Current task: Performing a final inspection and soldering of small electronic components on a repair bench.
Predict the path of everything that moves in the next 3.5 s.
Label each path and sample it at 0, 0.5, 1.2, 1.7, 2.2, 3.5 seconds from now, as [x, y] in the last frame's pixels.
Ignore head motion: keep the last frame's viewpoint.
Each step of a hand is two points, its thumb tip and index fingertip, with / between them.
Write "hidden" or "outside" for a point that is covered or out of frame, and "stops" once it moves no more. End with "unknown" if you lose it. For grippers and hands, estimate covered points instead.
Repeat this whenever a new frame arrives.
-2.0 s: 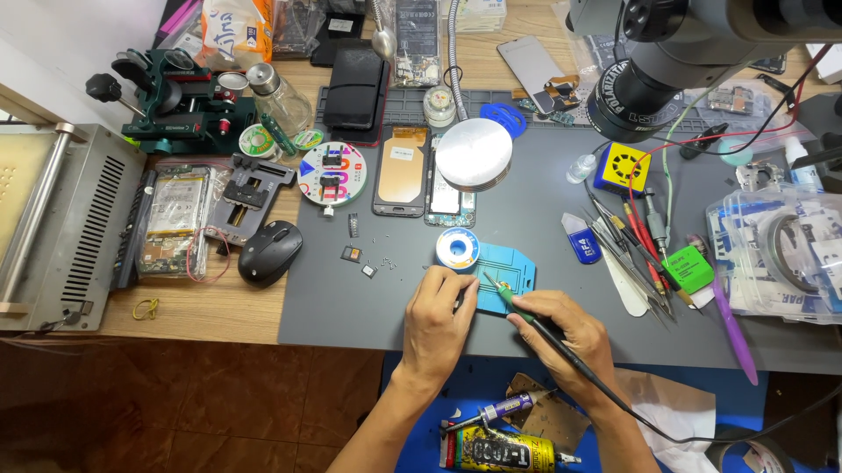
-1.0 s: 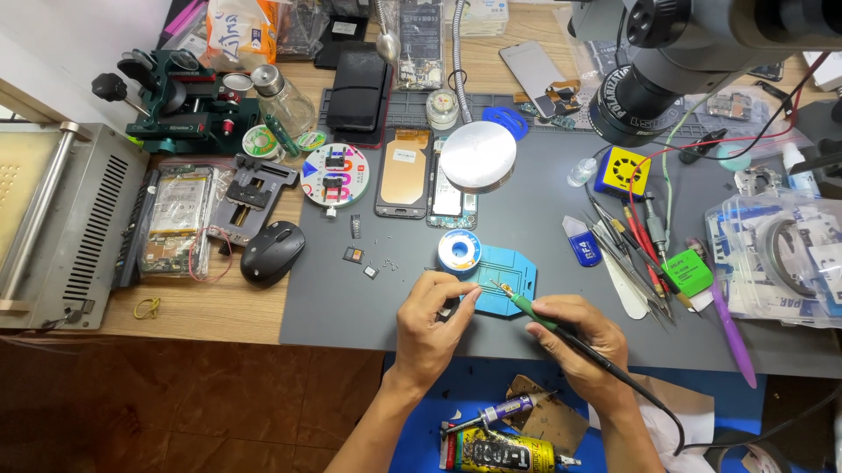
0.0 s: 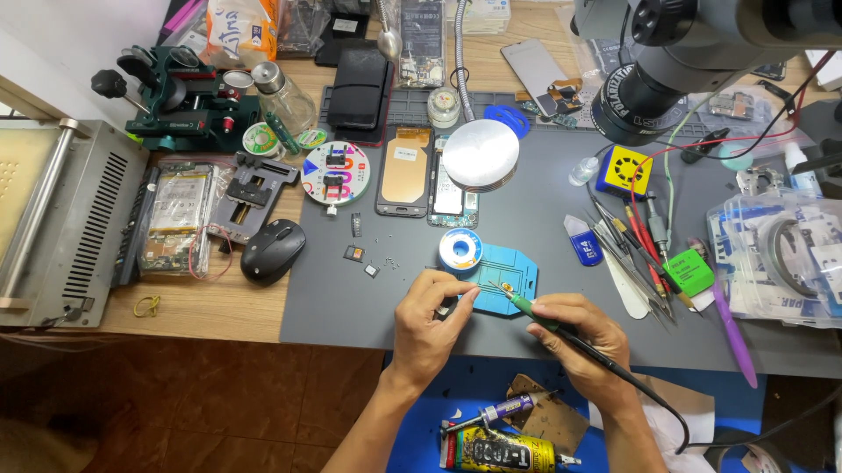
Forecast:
green and black soldering iron: [563, 334] [563, 334] [563, 333] [563, 334] [567, 327] [568, 278]
left hand: [473, 292]/[474, 286] [473, 293]/[474, 287] [472, 293]/[473, 287] [472, 293]/[473, 286] [463, 283]/[463, 280] [480, 221]/[475, 232]
right hand: [531, 332]/[534, 311] [531, 332]/[534, 311] [530, 331]/[533, 310] [530, 332]/[532, 309] [538, 328]/[543, 303] [547, 281]/[558, 251]

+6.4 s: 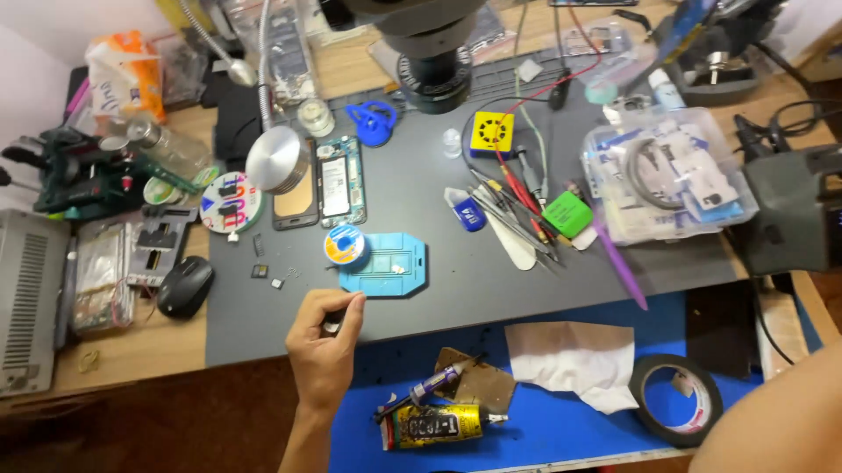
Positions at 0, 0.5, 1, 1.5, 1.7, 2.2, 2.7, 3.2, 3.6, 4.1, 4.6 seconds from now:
flux syringe with purple label: [429, 386] [429, 386] [429, 386] [388, 410] [394, 404] [451, 268] [403, 269] [400, 273] [400, 272] [396, 270] [390, 270]
left hand: [358, 301]/[359, 302] [361, 304]/[360, 300] [356, 300]/[353, 297] [350, 303]/[350, 298] [350, 296]/[349, 293] [365, 308]/[362, 305] [367, 301]/[363, 298] [377, 297]/[370, 302] stops

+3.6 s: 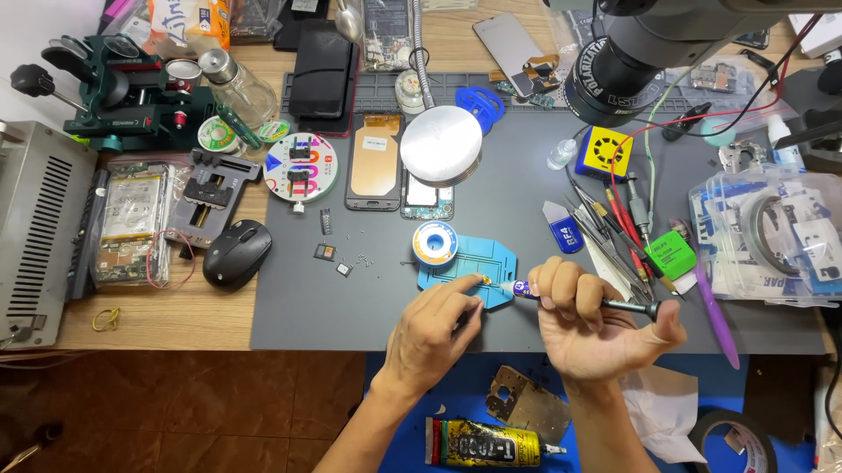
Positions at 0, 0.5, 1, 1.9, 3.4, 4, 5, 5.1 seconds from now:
flux syringe with purple label: [574, 297] [569, 294] [566, 293] [546, 276] [527, 396] stops
tiny gold electronic component: [485, 280] [485, 280] [485, 280] [485, 280] [484, 279] [477, 284] [468, 275] [470, 277]
left hand: [478, 306]/[472, 310] [477, 305]/[470, 311] [477, 304]/[470, 310] [478, 303]/[473, 306] [451, 297]/[448, 295] [463, 303]/[461, 300] [451, 298]/[449, 294] [452, 298]/[450, 294]
right hand: [672, 306]/[597, 318] [665, 302]/[592, 315] [663, 300]/[590, 315] [621, 267]/[561, 303] [487, 284]/[491, 278] [509, 297]/[506, 284] [477, 281]/[472, 269] [486, 281]/[480, 268]

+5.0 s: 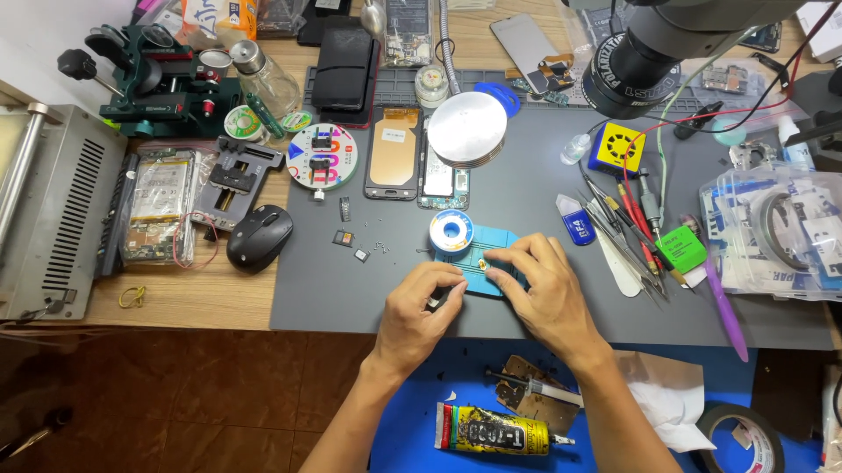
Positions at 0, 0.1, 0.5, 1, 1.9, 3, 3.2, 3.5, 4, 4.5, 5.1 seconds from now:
green and black soldering iron: hidden hidden hidden hidden outside outside [795, 361] [620, 334] [540, 302] [546, 295] [570, 307]
left hand: [466, 283]/[464, 280] [467, 284]/[465, 280] [469, 287]/[469, 283] [469, 282]/[469, 279] [424, 272]/[423, 269] [498, 284]/[499, 283] [479, 288]/[481, 285] [471, 292]/[470, 285] [476, 291]/[471, 288] [476, 291]/[472, 288] [474, 283]/[471, 286]
right hand: [491, 268]/[486, 257] [500, 269]/[494, 256] [498, 284]/[493, 270] [598, 279]/[594, 272] outside outside [782, 353]/[780, 337] [596, 317]/[596, 307] [494, 300]/[518, 260] [502, 301]/[525, 256] [546, 294]/[551, 268]

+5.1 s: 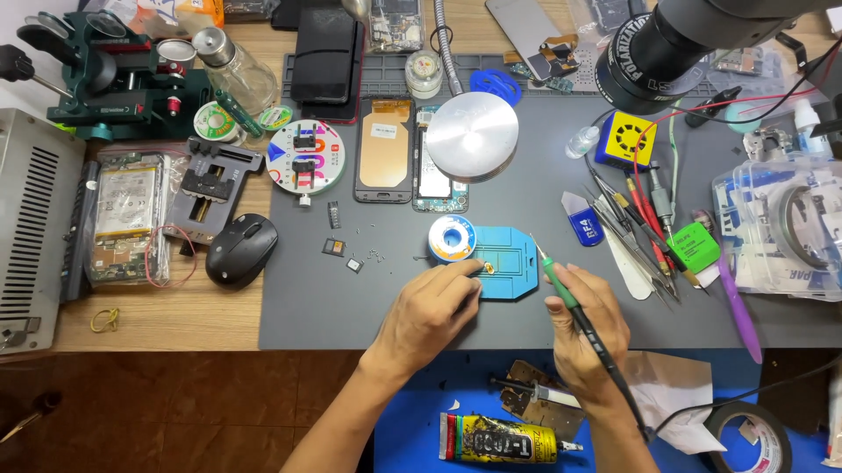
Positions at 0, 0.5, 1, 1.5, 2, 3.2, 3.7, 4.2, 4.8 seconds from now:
right hand: [552, 301]/[557, 271] [563, 305]/[572, 287] [567, 304]/[572, 294] [555, 313]/[565, 295] [533, 305]/[541, 298] [558, 297]/[554, 286] [536, 293]/[533, 281] stops

